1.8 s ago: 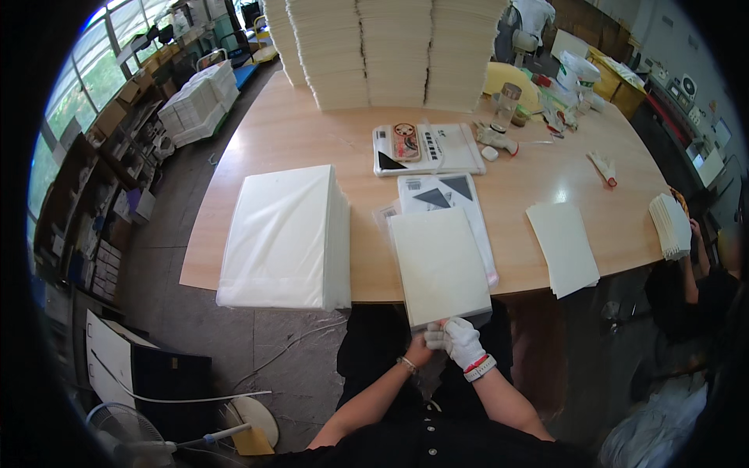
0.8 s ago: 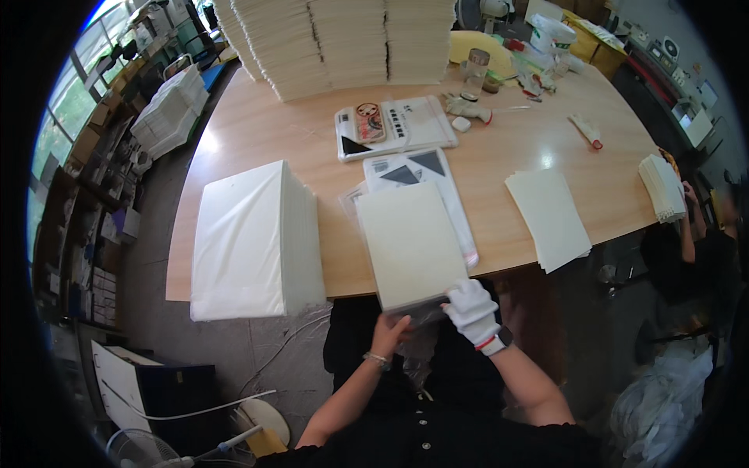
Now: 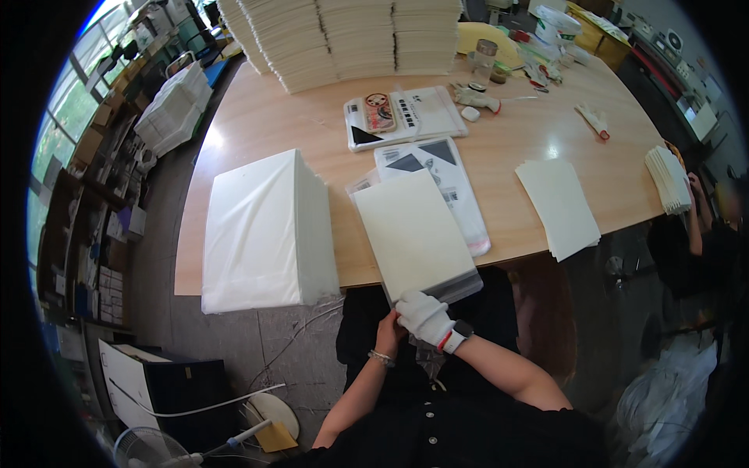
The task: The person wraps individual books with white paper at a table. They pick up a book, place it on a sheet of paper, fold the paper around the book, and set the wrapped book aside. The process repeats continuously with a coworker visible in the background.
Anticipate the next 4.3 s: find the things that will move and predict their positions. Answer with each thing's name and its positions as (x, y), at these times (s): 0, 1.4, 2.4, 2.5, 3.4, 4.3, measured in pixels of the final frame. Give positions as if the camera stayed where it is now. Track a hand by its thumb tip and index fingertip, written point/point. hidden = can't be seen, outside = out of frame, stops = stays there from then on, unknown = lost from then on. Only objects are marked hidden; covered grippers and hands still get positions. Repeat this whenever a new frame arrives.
cream paper bundle: (414, 235) (406, 244) (249, 228) stops
cream paper bundle: (559, 207) (559, 207) (559, 207) (559, 207) (565, 217) (492, 276)
clear printed plastic sleeve: (415, 239) (406, 244) (249, 228) stops
left hand: (392, 307)/(407, 310) (370, 288)/(372, 289) (177, 309)/(164, 296) (227, 334)/(219, 318) (419, 251)/(417, 245) (410, 236)/(406, 227)
right hand: (400, 316)/(402, 312) (456, 278)/(456, 270) (441, 257)/(431, 261) (528, 260)/(521, 263) (585, 257)/(587, 245) (534, 304)/(529, 295)

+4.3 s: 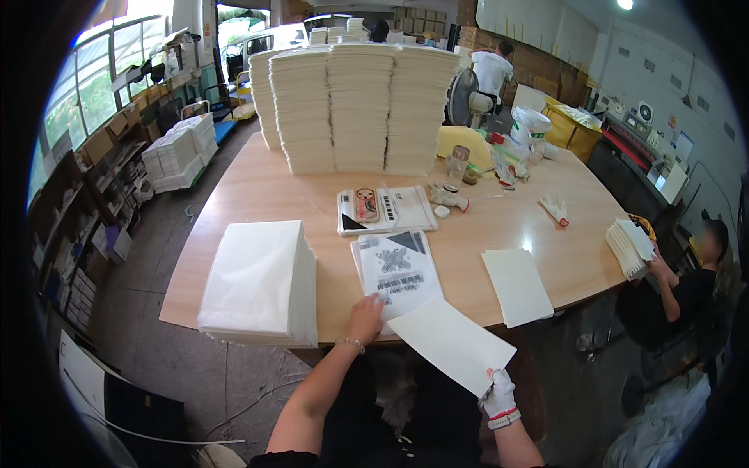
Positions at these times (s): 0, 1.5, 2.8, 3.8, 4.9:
cream paper bundle: (452, 344) (420, 307) (417, 311) (251, 272) (250, 276)
clear printed plastic sleeve: (397, 275) (420, 312) (418, 311) (251, 272) (250, 276)
left hand: (382, 310)/(379, 303) (390, 367)/(399, 369) (374, 349)/(372, 359) (199, 308)/(201, 292) (386, 317)/(390, 304)
right hand: (491, 368)/(487, 362) (412, 370)/(413, 368) (454, 337)/(460, 343) (280, 310)/(287, 318) (540, 304)/(539, 306)

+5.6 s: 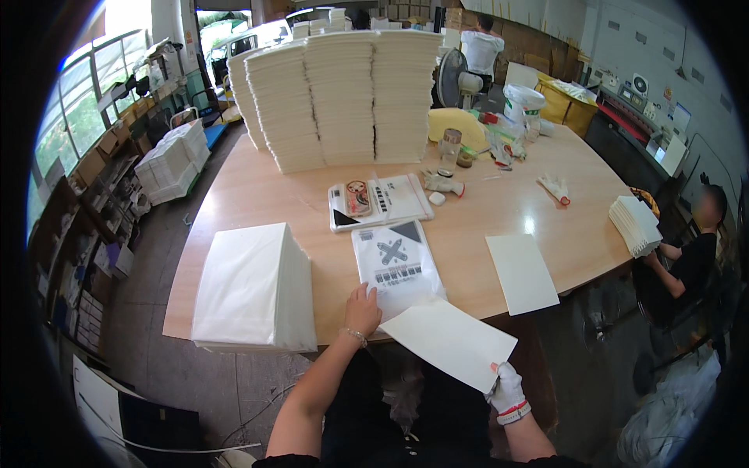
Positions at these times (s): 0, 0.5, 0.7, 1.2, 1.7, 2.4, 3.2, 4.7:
cream paper bundle: (451, 342) (444, 340) (438, 340) (455, 341) (455, 351) (418, 303) (412, 299) (334, 273)
clear printed plastic sleeve: (398, 268) (398, 268) (397, 268) (399, 270) (402, 274) (420, 305) (413, 304) (334, 273)
left hand: (377, 298)/(372, 293) (379, 305)/(367, 310) (380, 309)/(370, 316) (388, 316)/(393, 317) (393, 324)/(396, 319) (426, 367)/(429, 365) (383, 360)/(394, 363) (294, 337)/(287, 323)
right hand: (495, 364)/(487, 359) (492, 360)/(485, 358) (489, 359)/(483, 357) (494, 370)/(490, 362) (491, 383)/(486, 382) (445, 352)/(433, 348) (498, 323)/(494, 327) (391, 335)/(383, 319)

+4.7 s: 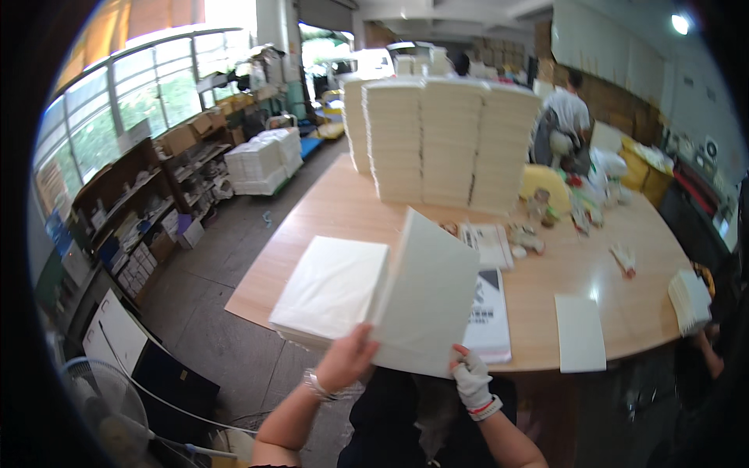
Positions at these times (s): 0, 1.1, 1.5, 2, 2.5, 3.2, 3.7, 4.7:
cream paper bundle: (426, 296) (337, 283) stops
cream paper bundle: (580, 332) (580, 332) (580, 332) (582, 337) (499, 390) (507, 380) (498, 377) (478, 341)
clear printed plastic sleeve: (426, 296) (337, 283) stops
clear printed plastic sleeve: hidden (478, 313) (478, 313) (478, 313) (474, 309) (474, 308) (473, 314) (478, 345)
left hand: (375, 343)/(370, 330) (269, 305)/(268, 293) (390, 387)/(394, 381) (446, 346)/(448, 343) (447, 332)/(449, 326) (454, 338)/(456, 335) (484, 360)/(484, 357) (436, 394)/(445, 398)
right hand: (456, 365)/(453, 348) (428, 325)/(424, 312) (581, 386)/(578, 386) (593, 364)/(593, 361) (545, 409)/(540, 398) (534, 413)/(533, 407) (522, 417)/(516, 417) (446, 396)/(452, 393)

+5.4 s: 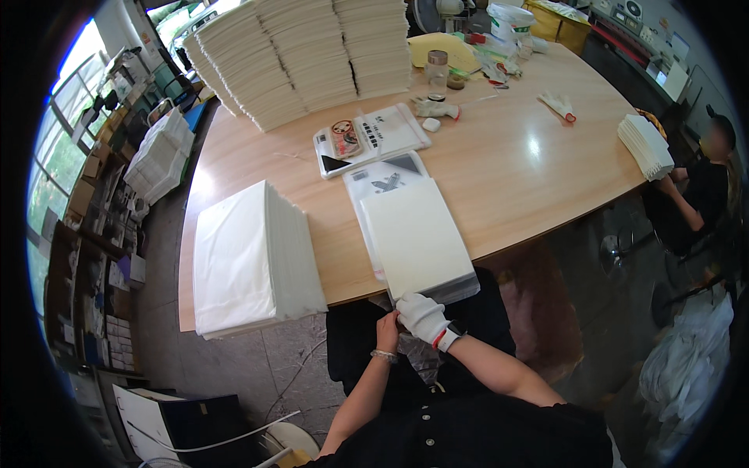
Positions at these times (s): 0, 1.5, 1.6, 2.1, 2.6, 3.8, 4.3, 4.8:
cream paper bundle: (417, 238) (402, 248) (402, 248) (412, 244) (407, 247) (243, 249) (231, 257) (231, 257)
thick stack of cream paper bundles: (646, 146) (646, 146) (646, 146) (646, 146) (646, 146) (646, 146) (646, 146) (561, 168)
clear printed plastic sleeve: (418, 243) (405, 254) (405, 254) (413, 247) (407, 247) (243, 250) (231, 257) (231, 257)
left hand: (393, 311)/(404, 313) (359, 325)/(370, 324) (371, 326)/(361, 310) (393, 316)/(390, 313) (376, 288)/(375, 299) (213, 295)/(209, 280) (392, 291)/(395, 279) (530, 192)/(522, 189)
right hand: (397, 320)/(402, 315) (510, 328)/(510, 326) (507, 312)/(510, 314) (471, 287)/(467, 284) (455, 268)/(462, 268) (274, 274)/(278, 276) (566, 247)/(561, 251) (605, 201)/(603, 198)

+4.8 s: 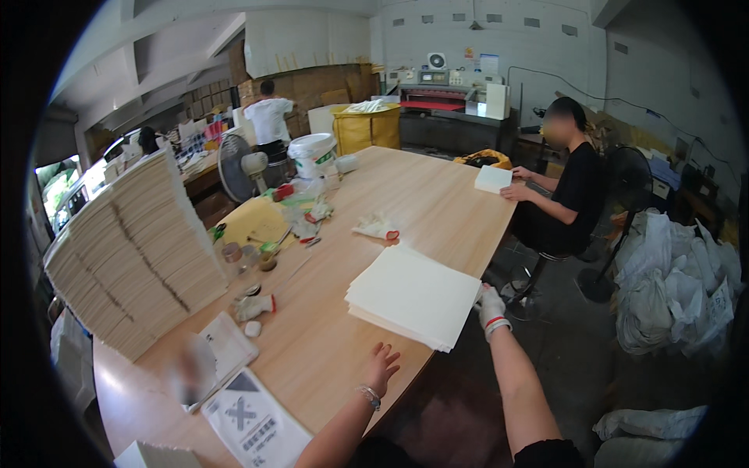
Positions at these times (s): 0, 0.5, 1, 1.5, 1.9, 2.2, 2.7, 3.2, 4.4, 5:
thick stack of cream paper bundles: (414, 295) (420, 292) (404, 304) (376, 348) (374, 347) (374, 339) (367, 342) stops
left hand: (387, 348)/(382, 343) (411, 336)/(407, 324) (394, 347)/(397, 329) (357, 384)/(369, 376) (324, 367)/(356, 357) (324, 355)/(366, 341) outside/(283, 463) outside outside outside
right hand: (484, 286)/(480, 283) (483, 278)/(478, 280) (463, 295)/(458, 296) (442, 316)/(429, 319) (445, 372)/(442, 372) (428, 376)/(431, 367) (454, 371)/(441, 364) (447, 353)/(436, 351) (430, 344)/(431, 341) (417, 348)/(425, 353)

